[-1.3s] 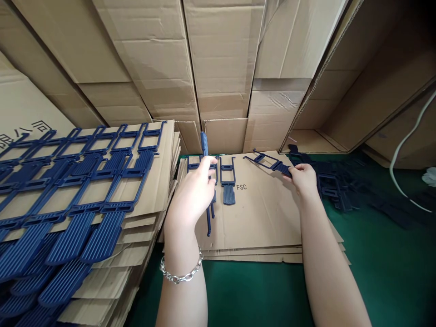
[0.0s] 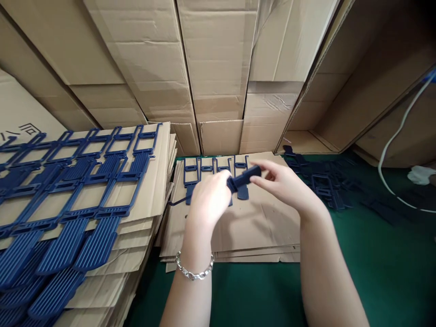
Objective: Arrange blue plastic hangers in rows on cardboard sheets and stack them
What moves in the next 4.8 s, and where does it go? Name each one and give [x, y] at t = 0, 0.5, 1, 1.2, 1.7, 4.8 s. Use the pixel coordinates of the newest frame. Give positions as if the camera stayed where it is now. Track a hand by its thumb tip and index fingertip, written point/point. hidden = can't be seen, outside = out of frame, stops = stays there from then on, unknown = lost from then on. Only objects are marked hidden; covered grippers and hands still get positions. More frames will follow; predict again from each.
small blue plastic hanger: [230, 185] [278, 181] [266, 178] [263, 177] stops
left hand: [224, 184]/[232, 187] [289, 217]/[291, 210] [260, 207]/[251, 189] [262, 210]/[251, 190] [263, 211]/[252, 191] outside
right hand: [253, 179]/[251, 167] [302, 199]/[305, 191] [270, 197]/[279, 189] [266, 197]/[275, 190] [266, 200]/[272, 196] unknown

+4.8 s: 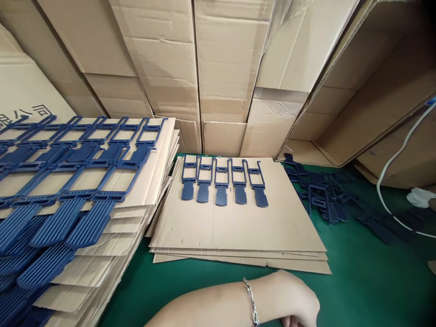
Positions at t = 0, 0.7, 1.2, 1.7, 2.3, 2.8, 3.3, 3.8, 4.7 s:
small blue plastic hanger: hidden hidden hidden hidden [265, 202] [262, 194] [271, 172] [281, 188] [272, 183]
large blue plastic hanger: hidden hidden hidden [343, 183] [241, 190] [240, 189] [234, 185] [232, 182] [243, 207]
large blue plastic hanger: hidden hidden hidden [334, 164] [229, 155] [226, 158] [218, 155] [216, 154] [254, 180]
left hand: outside outside outside [357, 319]/[342, 303] [250, 168]/[245, 159] [237, 162]/[236, 153] [235, 161]/[239, 156] [235, 162]/[231, 151] [256, 182]/[256, 184]

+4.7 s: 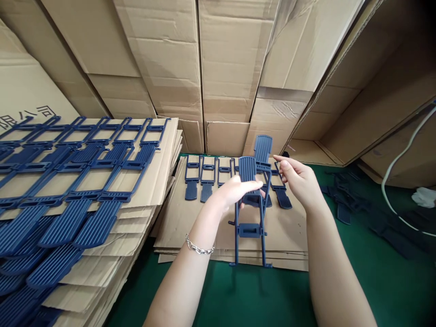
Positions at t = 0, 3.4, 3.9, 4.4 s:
large blue plastic hanger: [249, 207] [178, 221] [175, 224] [172, 224]
large blue plastic hanger: [260, 180] hidden hidden [196, 157]
right hand: [280, 163]/[274, 158] [171, 270]/[158, 258] [172, 269]/[153, 265] [211, 212]/[202, 209]

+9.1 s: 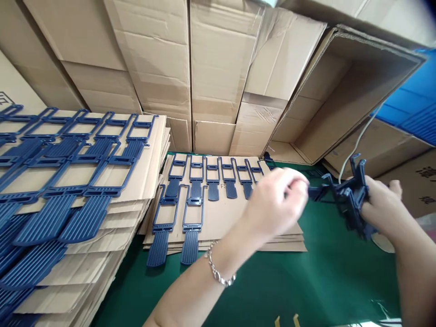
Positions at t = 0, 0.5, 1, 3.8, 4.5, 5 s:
large blue plastic hanger: hidden hidden hidden [217, 225] [227, 218] [227, 218]
large blue plastic hanger: hidden hidden hidden hidden [247, 155] [261, 165]
large blue plastic hanger: [349, 195] [287, 199] [305, 204] [165, 109] [222, 152] [221, 149]
left hand: [309, 187]/[313, 192] [284, 189]/[289, 202] [297, 219]/[303, 206] [196, 141]/[195, 152] [240, 144]/[238, 158] [236, 144]/[235, 156]
right hand: [354, 194]/[346, 190] [280, 183]/[277, 172] [302, 188]/[303, 175] [221, 202]/[223, 193] [254, 166]/[245, 178] [261, 165]/[258, 179]

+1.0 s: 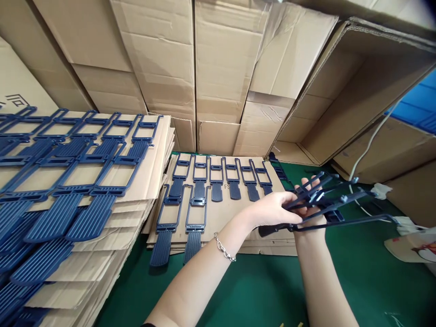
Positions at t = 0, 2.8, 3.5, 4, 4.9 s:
large blue plastic hanger: hidden [221, 227] [231, 220] stops
large blue plastic hanger: hidden hidden [255, 153] [268, 166] [246, 228]
large blue plastic hanger: hidden hidden [230, 156] [230, 155] [229, 144]
large blue plastic hanger: [313, 207] [168, 109] [226, 153] [225, 150] [224, 142]
left hand: [304, 223]/[311, 210] [199, 142]/[198, 153] [245, 145]/[242, 159] [241, 145]/[240, 157] [236, 146]/[235, 159]
right hand: [311, 190]/[311, 176] [225, 202]/[227, 193] [259, 167]/[250, 179] [267, 167]/[264, 181] [251, 215]/[248, 207]

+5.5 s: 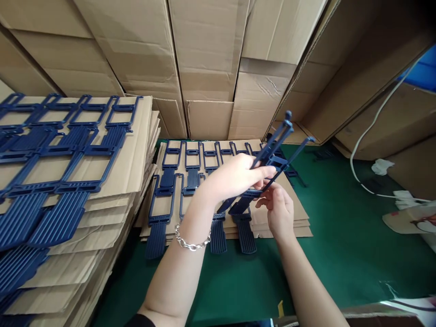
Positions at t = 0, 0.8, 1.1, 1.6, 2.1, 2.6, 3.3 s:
large blue plastic hanger: [267, 182] [272, 209] [265, 214] [262, 212] [260, 215] stops
large blue plastic hanger: [255, 166] [219, 141] [218, 142] [238, 150] [246, 157] [255, 168] [306, 198]
left hand: [278, 171]/[264, 188] [225, 131]/[222, 146] [225, 132]/[221, 148] [243, 138]/[235, 156] [251, 141]/[249, 151] [261, 150]/[263, 151] [286, 199]/[279, 189]
right hand: [273, 187]/[259, 185] [276, 196]/[271, 190] [272, 202]/[267, 188] [269, 198]/[266, 192] [266, 199]/[262, 190] [266, 196]/[263, 188] [313, 183]/[313, 176]

